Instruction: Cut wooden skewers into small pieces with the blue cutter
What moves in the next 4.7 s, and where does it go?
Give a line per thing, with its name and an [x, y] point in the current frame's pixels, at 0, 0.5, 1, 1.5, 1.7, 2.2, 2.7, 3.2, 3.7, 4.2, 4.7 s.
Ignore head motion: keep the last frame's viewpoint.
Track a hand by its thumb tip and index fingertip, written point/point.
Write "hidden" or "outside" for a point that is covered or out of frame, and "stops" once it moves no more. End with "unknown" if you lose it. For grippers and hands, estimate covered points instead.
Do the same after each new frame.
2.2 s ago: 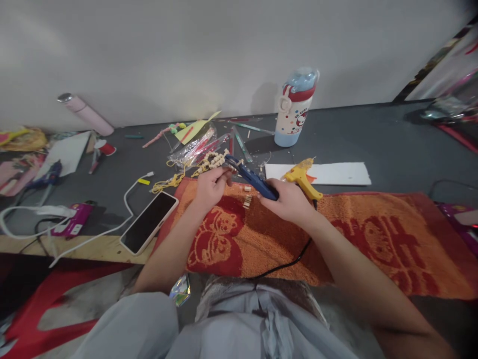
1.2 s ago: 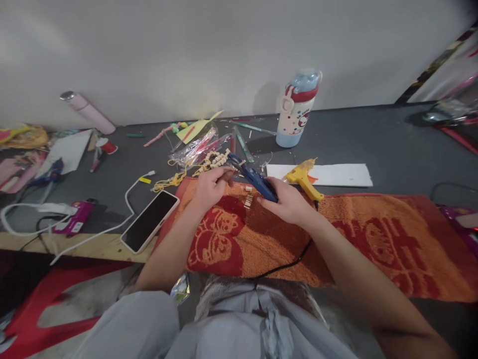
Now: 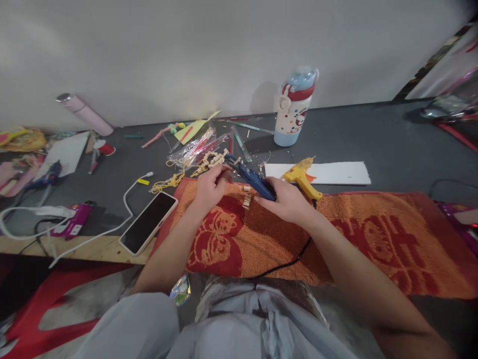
wooden skewer: [217, 179] [218, 180] [218, 181] [216, 181] [215, 181] [212, 182] [212, 183] [212, 183] [210, 193] [216, 183] [217, 183]
left hand: [228, 173]/[233, 175] [228, 173]/[233, 180] [227, 174]/[232, 183] [228, 174]/[232, 179] [242, 180]/[236, 186] [258, 189]/[255, 183] [258, 188]/[254, 186] [257, 188]/[255, 186] [237, 177]/[233, 179] [227, 176]/[231, 181] [229, 176]/[232, 184]
right hand: [256, 197]/[260, 188] [256, 197]/[262, 190] [255, 197]/[264, 194] [254, 197]/[264, 195] [255, 194]/[262, 192] [250, 198]/[250, 192] [251, 197]/[252, 198] [251, 198]/[252, 198] [256, 192]/[263, 189] [252, 198]/[259, 193] [252, 198]/[259, 194]

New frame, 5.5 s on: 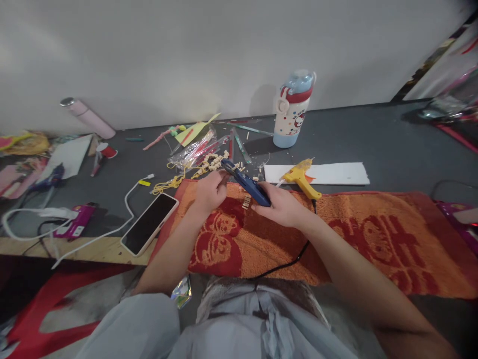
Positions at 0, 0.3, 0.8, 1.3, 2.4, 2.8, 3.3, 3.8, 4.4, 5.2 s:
left hand: [223, 178]/[229, 175] [225, 178]/[227, 182] [228, 175]/[226, 190] [229, 176]/[228, 189] [229, 175]/[230, 187] [230, 176]/[229, 187] [229, 176]/[229, 189] [226, 180]/[223, 189] [229, 178]/[231, 188] [232, 170]/[230, 177]
right hand: [253, 206]/[255, 193] [251, 211]/[250, 192] [256, 206]/[256, 184] [257, 205]/[257, 183] [256, 201]/[258, 187] [256, 200]/[259, 193] [256, 201]/[260, 195] [257, 203]/[261, 200] [255, 203]/[258, 188] [256, 202]/[258, 188]

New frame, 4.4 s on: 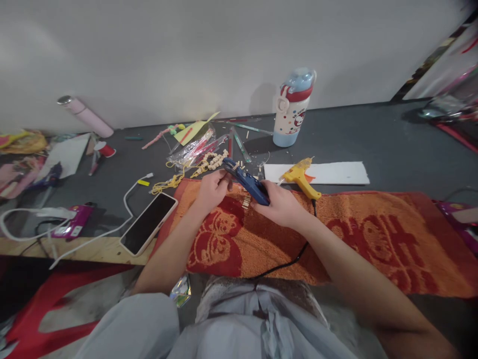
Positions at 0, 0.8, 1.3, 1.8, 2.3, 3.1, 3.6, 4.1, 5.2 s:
left hand: [229, 177]/[230, 187] [231, 169]/[229, 177] [230, 171]/[231, 177] [228, 174]/[229, 181] [230, 175]/[231, 178] [230, 172]/[232, 177] [229, 173]/[230, 177] [229, 173]/[231, 178] [226, 173]/[228, 182]
right hand: [254, 203]/[257, 188] [256, 202]/[258, 187] [257, 200]/[259, 191] [256, 201]/[260, 192] [253, 202]/[259, 192] [252, 202]/[258, 191] [252, 202]/[259, 191] [252, 202]/[259, 191] [251, 201]/[261, 197]

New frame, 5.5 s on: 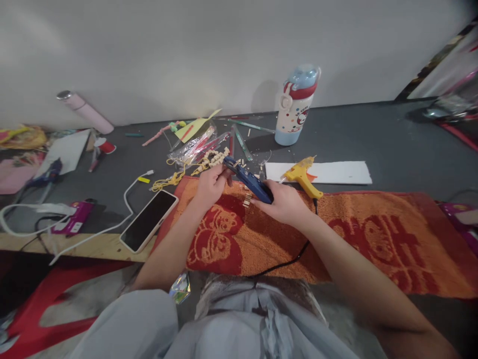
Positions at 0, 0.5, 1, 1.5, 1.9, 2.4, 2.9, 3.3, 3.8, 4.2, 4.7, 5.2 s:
left hand: [228, 171]/[230, 183] [230, 171]/[230, 185] [229, 174]/[228, 185] [226, 177]/[227, 183] [223, 179]/[219, 187] [229, 173]/[229, 185] [226, 170]/[225, 180] [227, 169]/[223, 179] [226, 171]/[226, 180] [236, 174]/[223, 187] [237, 177]/[225, 191] [235, 180]/[224, 188]

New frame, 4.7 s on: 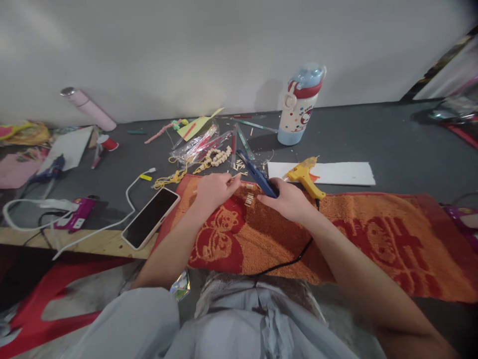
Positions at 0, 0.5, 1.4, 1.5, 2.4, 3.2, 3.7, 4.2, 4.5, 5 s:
blue cutter: [258, 177] [259, 175] [285, 158] [285, 159] [284, 160] [284, 161] [283, 162] stops
left hand: [239, 176]/[227, 190] [237, 178]/[226, 187] [248, 179]/[249, 175] [251, 179]/[253, 175] [256, 178]/[257, 175] [247, 210]/[244, 207] stops
right hand: [258, 195]/[266, 192] [259, 194]/[266, 192] [275, 176]/[277, 175] [275, 177]/[276, 176] [276, 177]/[277, 178] [273, 178]/[276, 180] stops

